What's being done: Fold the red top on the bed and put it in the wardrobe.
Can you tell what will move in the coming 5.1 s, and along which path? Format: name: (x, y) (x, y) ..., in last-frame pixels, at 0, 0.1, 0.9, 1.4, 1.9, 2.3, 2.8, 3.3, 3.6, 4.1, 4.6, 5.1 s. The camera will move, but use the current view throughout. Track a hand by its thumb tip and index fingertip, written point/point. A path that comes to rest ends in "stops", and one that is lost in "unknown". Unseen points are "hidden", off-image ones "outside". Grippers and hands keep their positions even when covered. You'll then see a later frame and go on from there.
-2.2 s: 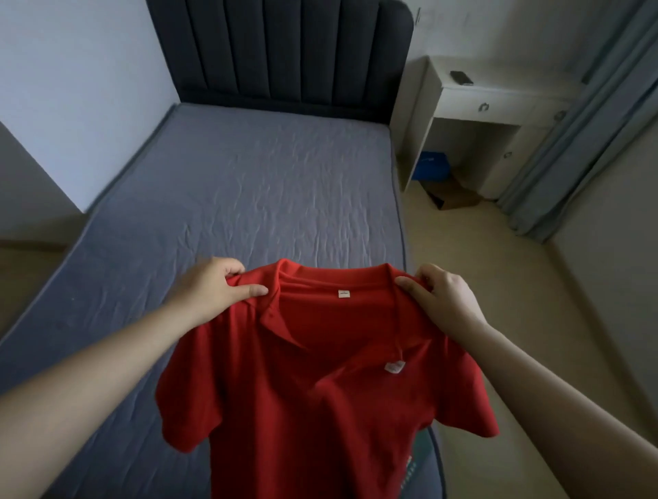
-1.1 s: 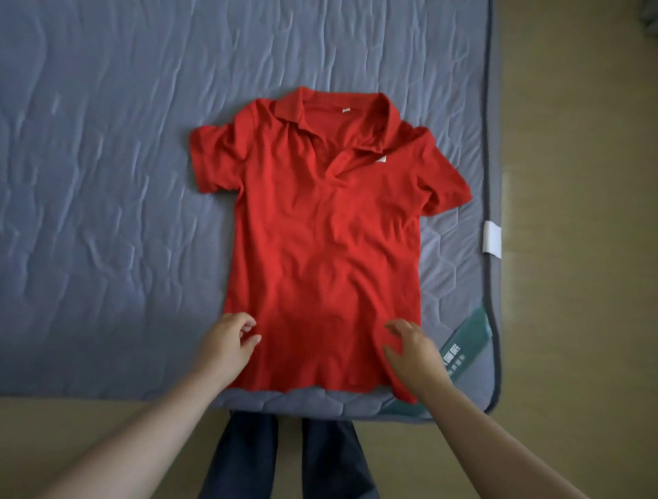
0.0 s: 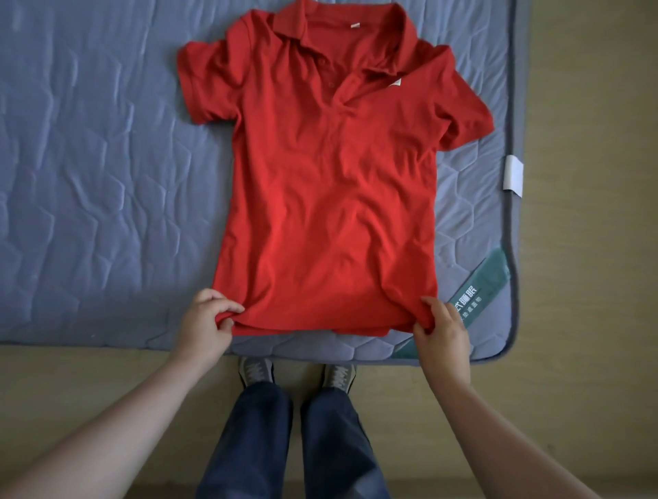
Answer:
red polo shirt: (331, 180) (333, 181) (338, 179) (335, 180) (336, 183) (334, 187) (329, 200) (329, 200) (329, 188) (349, 172) (349, 169) (360, 162)
left hand: (224, 322)/(240, 311) (212, 322)/(232, 310) (216, 320)/(210, 319) (174, 338)/(179, 333) (222, 344)/(238, 314) (234, 332)/(237, 321) (294, 259)/(292, 253) (393, 134)/(389, 123) (421, 106)/(419, 71) (421, 108)/(411, 75) (421, 71)/(413, 49) (433, 66)/(423, 41)
right hand: (420, 326)/(424, 298) (435, 332)/(437, 302) (417, 337)/(412, 316) (381, 331)/(372, 324) (380, 336)/(369, 322) (378, 333)/(372, 328) (410, 259)/(408, 254) (490, 139)/(490, 143) (478, 116)/(481, 123) (534, 69)/(534, 84) (498, 122)/(492, 137) (512, 127)/(505, 138)

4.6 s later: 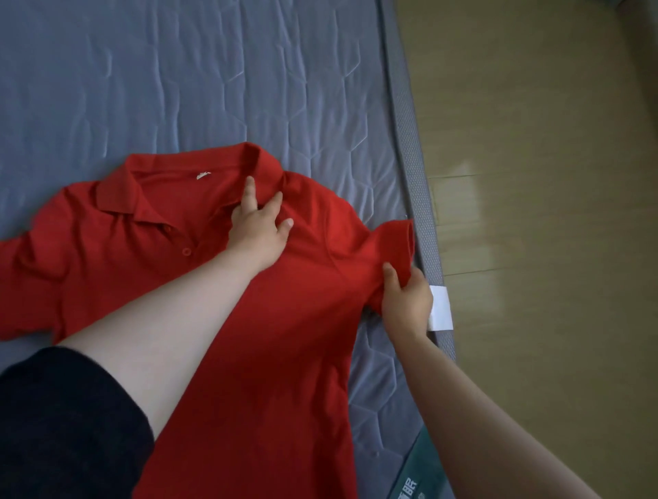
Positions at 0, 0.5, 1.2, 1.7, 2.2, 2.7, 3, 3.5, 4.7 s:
red polo shirt: (226, 345) (231, 345) (216, 364) (202, 372) (167, 382) (118, 374) (107, 368) (52, 387) (196, 332)
left hand: (290, 217)/(280, 190) (298, 216)/(281, 190) (225, 240)/(237, 258) (175, 302)/(181, 309) (54, 312)/(38, 323) (44, 317)/(18, 324) (30, 325)/(15, 336) (14, 347)/outside (112, 218)/(101, 205)
right hand: (392, 261)/(394, 270) (410, 264)/(408, 272) (285, 345)/(287, 328) (271, 321)/(279, 311) (177, 316)/(180, 296) (24, 249)/(29, 222) outside/(9, 248) outside (262, 209)/(287, 170)

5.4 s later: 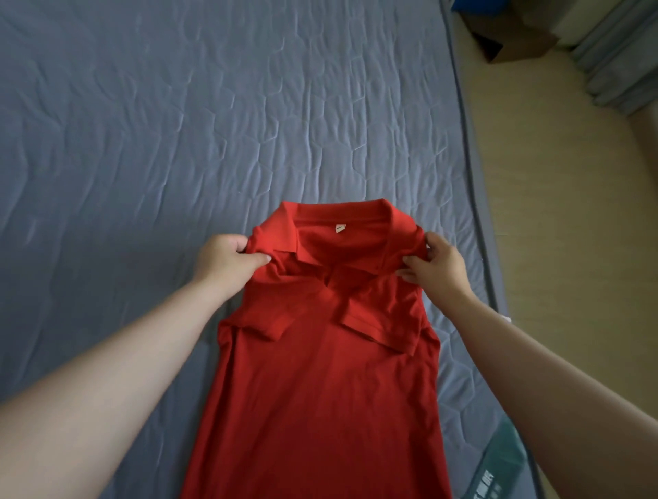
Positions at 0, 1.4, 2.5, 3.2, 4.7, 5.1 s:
red polo shirt: (327, 360) (324, 442) (323, 449) (328, 474) outside outside
left hand: (267, 257)/(262, 263) (262, 437)/(248, 445) outside/(228, 478) (280, 397)/(267, 360) outside outside
right hand: (412, 262)/(409, 253) (375, 478)/(406, 462) outside (373, 396)/(381, 360) outside outside/(454, 482)

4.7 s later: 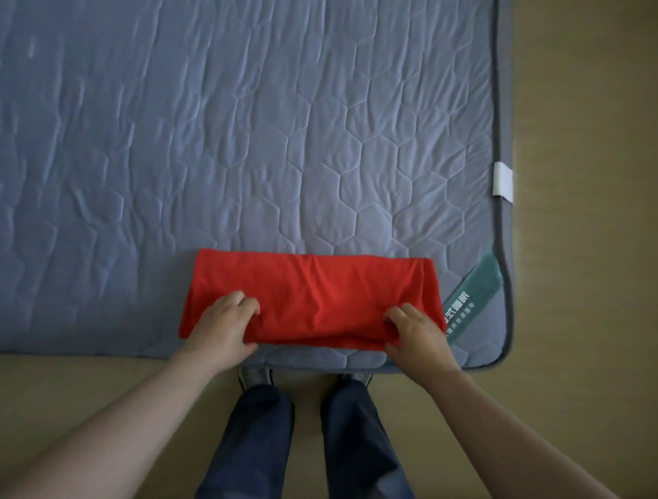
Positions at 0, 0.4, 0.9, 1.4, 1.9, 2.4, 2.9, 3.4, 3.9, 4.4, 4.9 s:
red polo shirt: (314, 298) (319, 303) (322, 309) (241, 298) (238, 304) (236, 301) outside hidden hidden hidden hidden
left hand: (256, 347)/(254, 318) (316, 310)/(314, 289) (303, 307)/(308, 297) (164, 308)/(170, 319) (198, 295)/(180, 300) (202, 297)/(202, 297) outside unknown
right hand: (389, 345)/(385, 322) (391, 302)/(433, 290) (397, 303)/(407, 304) (232, 297)/(243, 288) (269, 296)/(305, 289) (261, 282)/(281, 279) outside unknown

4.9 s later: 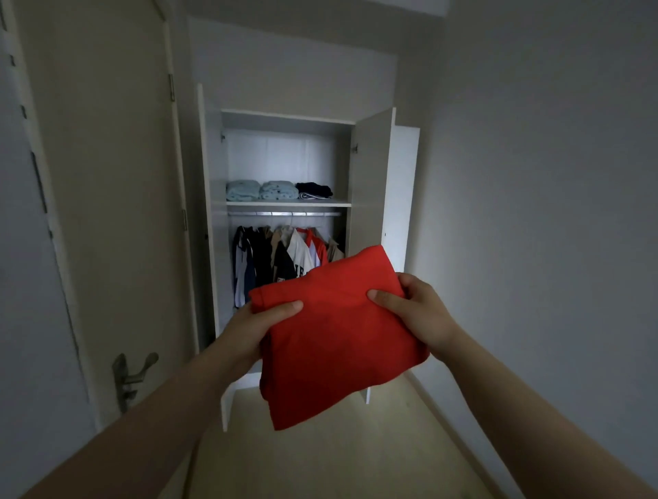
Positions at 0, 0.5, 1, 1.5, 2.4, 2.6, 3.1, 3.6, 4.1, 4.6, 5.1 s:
red polo shirt: (334, 331) (316, 258) (306, 230) (308, 206) (327, 195) (329, 195) (332, 196) (337, 195) stops
left hand: (302, 307)/(298, 293) (295, 235)/(290, 233) (292, 210)/(294, 211) (301, 193)/(302, 194) (319, 186)/(320, 190) (321, 189)/(319, 194) (318, 185)/(319, 182) (319, 190)/(321, 186) (318, 192)/(320, 189) (320, 192)/(322, 188) (316, 188)/(317, 184)
right hand: (370, 288)/(376, 279) (330, 227)/(333, 218) (314, 204)/(321, 201) (318, 197)/(324, 203) (332, 184)/(337, 186) (334, 183)/(340, 185) (331, 183)/(341, 177) (322, 194)/(330, 188) (329, 194)/(336, 189) (329, 191)/(336, 185) (327, 187)/(332, 185)

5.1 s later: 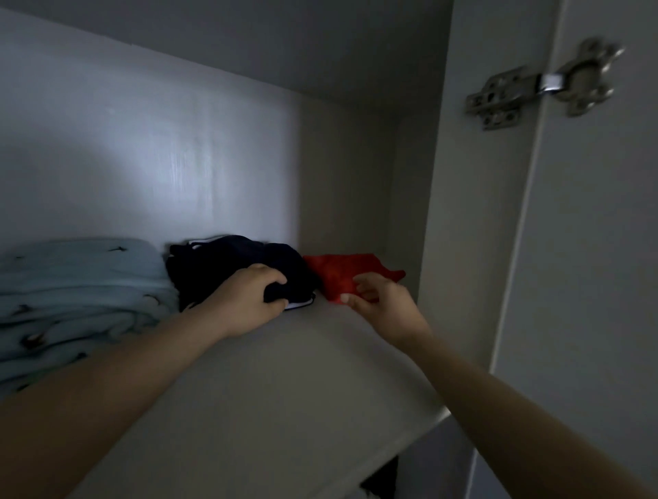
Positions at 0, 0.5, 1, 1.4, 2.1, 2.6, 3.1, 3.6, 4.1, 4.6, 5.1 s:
white wardrobe door with black knob: (591, 268) (591, 268) (591, 268) (591, 268) outside outside outside hidden hidden hidden hidden
left hand: (285, 301)/(286, 276) (385, 415)/(369, 372) outside unknown
right hand: (340, 295)/(353, 277) (493, 393)/(480, 364) unknown

